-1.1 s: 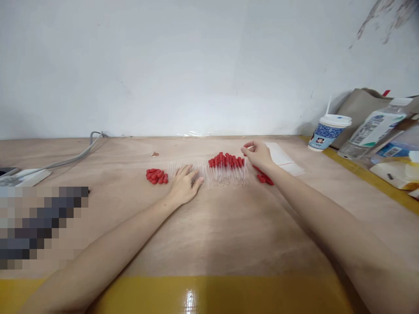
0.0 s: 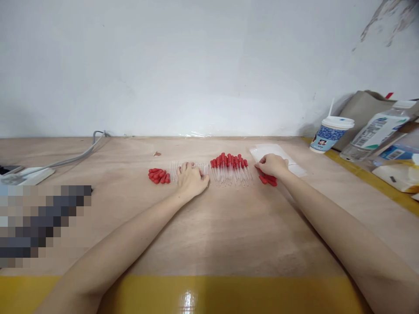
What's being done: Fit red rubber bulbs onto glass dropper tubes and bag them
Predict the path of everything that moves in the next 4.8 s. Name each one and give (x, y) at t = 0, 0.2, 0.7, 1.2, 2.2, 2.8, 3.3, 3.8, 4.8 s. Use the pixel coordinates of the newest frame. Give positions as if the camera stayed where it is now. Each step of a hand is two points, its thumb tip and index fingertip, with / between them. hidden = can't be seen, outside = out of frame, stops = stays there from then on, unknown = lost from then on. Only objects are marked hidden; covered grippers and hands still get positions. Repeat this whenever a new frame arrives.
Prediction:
red rubber bulb: (262, 162) (263, 162) (229, 179) (228, 186) (229, 187) (228, 190) (231, 185) (229, 188) (249, 156)
glass dropper tube: hidden hidden hidden hidden (215, 186) (216, 188) (217, 186) (215, 187) (251, 170)
left hand: (206, 175)/(202, 178) (204, 174)/(201, 179) (211, 172)/(204, 172) (213, 168)/(208, 172) (212, 190)/(218, 186) (212, 192)/(220, 188) (210, 189)/(213, 186) (211, 191)/(215, 187) (210, 186)/(210, 181)
right hand: (257, 165)/(260, 167) (260, 161)/(261, 166) (228, 180)/(226, 176) (226, 188)/(222, 185) (227, 189)/(224, 189) (226, 192)/(224, 191) (230, 187)/(227, 186) (226, 191)/(224, 190) (243, 155)/(245, 159)

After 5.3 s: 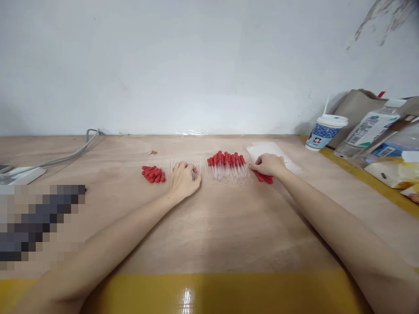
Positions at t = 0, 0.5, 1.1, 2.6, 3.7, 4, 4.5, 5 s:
red rubber bulb: (253, 167) (251, 160) (225, 186) (227, 185) (225, 186) (245, 152) (245, 154) hidden
glass dropper tube: hidden hidden (208, 184) (214, 184) (213, 186) (226, 167) (247, 169) hidden
left hand: (199, 174)/(197, 173) (203, 168)/(196, 170) (201, 185)/(204, 184) (207, 189)/(215, 184) (207, 190)/(216, 185) (210, 189)/(215, 176) (208, 187)/(208, 177) (206, 180)/(203, 175)
right hand: (251, 166)/(257, 169) (245, 160)/(248, 165) (225, 187)/(221, 185) (226, 187)/(222, 184) (221, 188)/(218, 187) (237, 155)/(236, 149) (239, 157)/(240, 153) (266, 165)/(272, 167)

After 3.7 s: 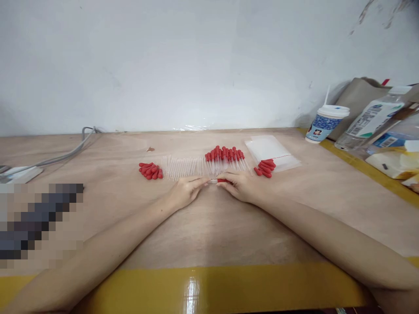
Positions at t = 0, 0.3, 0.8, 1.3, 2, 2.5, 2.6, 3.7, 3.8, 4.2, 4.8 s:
red rubber bulb: (222, 181) (241, 146) (242, 149) hidden hidden hidden hidden hidden hidden hidden hidden
glass dropper tube: (210, 181) (222, 162) (245, 164) hidden hidden hidden hidden hidden hidden hidden hidden
red rubber bulb: hidden hidden hidden hidden (268, 157) (256, 140) (251, 142) (221, 181) (221, 181) (220, 182) (224, 180)
glass dropper tube: hidden hidden hidden hidden hidden (202, 164) (202, 168) (209, 181) stops
left hand: (204, 185)/(213, 180) (207, 184)/(212, 171) (205, 182)/(206, 173) (204, 175)/(200, 171) (202, 165)/(195, 164) (196, 167)/(197, 166) (195, 172)/(198, 169) (196, 183)/(210, 179) (196, 183)/(210, 180) (199, 183)/(209, 181) (202, 184)/(208, 182)
right hand: (218, 184)/(215, 182) (233, 150)/(232, 144) (236, 152)/(237, 147) (264, 159)/(270, 161) (268, 162)/(266, 163) (257, 143)/(257, 140) (252, 145)/(251, 138) (220, 182)/(216, 182) (220, 183)/(215, 184) (218, 185)/(216, 185) (221, 182)/(217, 182)

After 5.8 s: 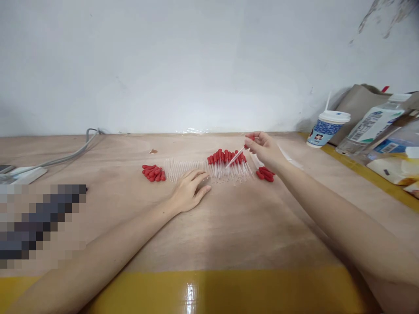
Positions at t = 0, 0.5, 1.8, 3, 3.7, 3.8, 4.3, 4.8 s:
red rubber bulb: (249, 142) (240, 152) hidden hidden hidden hidden hidden hidden
red rubber bulb: hidden hidden (231, 177) (227, 182) (227, 182) (228, 181) (226, 185) (236, 168)
glass dropper tube: hidden hidden hidden (214, 182) (214, 182) (214, 183) (214, 185) (222, 176)
left hand: (209, 187)/(210, 175) (207, 187)/(208, 178) (208, 167)/(201, 165) (204, 187)/(214, 183) (207, 187)/(215, 183) (209, 187)/(214, 182) (210, 188)/(215, 185) (210, 183)/(213, 174)
right hand: (243, 142)/(243, 139) (235, 148)/(236, 143) (228, 177)/(230, 178) (227, 185)/(222, 183) (227, 184)/(222, 182) (227, 184)/(223, 180) (224, 187)/(221, 186) (230, 169)/(228, 161)

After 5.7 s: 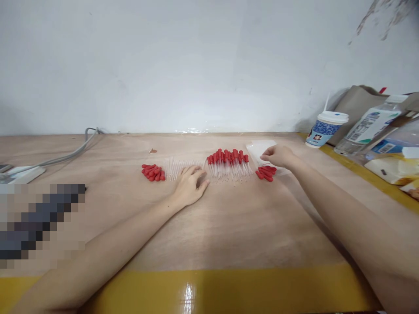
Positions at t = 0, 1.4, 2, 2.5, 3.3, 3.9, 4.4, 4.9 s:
red rubber bulb: hidden (224, 176) (224, 181) (225, 183) (226, 182) (224, 182) (254, 141) (250, 150)
glass dropper tube: hidden (208, 177) (211, 181) (212, 183) (213, 183) (212, 183) (258, 159) (253, 164)
left hand: (207, 180)/(206, 173) (197, 181)/(205, 177) (202, 183)/(212, 179) (199, 185)/(213, 182) (206, 187)/(211, 181) (209, 187)/(214, 181) stops
right hand: (261, 158)/(262, 159) (226, 178)/(220, 176) (222, 183)/(218, 182) (223, 186)/(219, 186) (226, 183)/(221, 183) (221, 184)/(216, 183) (248, 135)/(252, 138) (246, 147)/(248, 150)

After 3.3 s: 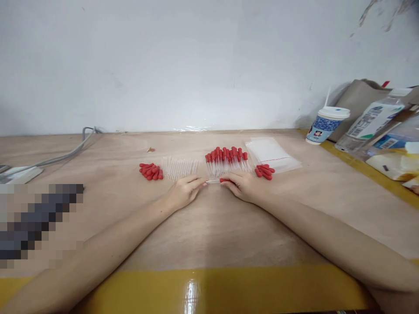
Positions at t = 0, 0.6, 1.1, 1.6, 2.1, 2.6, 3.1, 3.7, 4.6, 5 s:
red rubber bulb: (225, 181) (222, 181) (252, 138) (249, 147) hidden hidden hidden hidden hidden hidden
glass dropper tube: (211, 181) (210, 182) (257, 156) (253, 162) hidden hidden hidden hidden hidden hidden
pile of red rubber bulbs: (151, 172) (151, 172) (151, 172) (151, 172) (151, 172) (153, 170) (169, 171) stops
red rubber bulb: hidden hidden hidden hidden hidden hidden hidden hidden (253, 155) (225, 173)
left hand: (204, 186)/(209, 180) (207, 186)/(212, 180) (209, 185)/(213, 177) (208, 185)/(212, 179) (191, 167)/(190, 163) (157, 159)/(158, 160) (177, 165)/(178, 166) (204, 167)/(204, 168) (204, 162)/(198, 166) (196, 178)/(200, 176)
right hand: (224, 182)/(219, 182) (219, 183)/(214, 181) (246, 132)/(250, 135) (245, 145)/(247, 148) (262, 163)/(268, 165) (259, 166)/(264, 167) (261, 170)/(262, 165) (259, 162)/(261, 163) (253, 153)/(251, 158) (229, 174)/(222, 168)

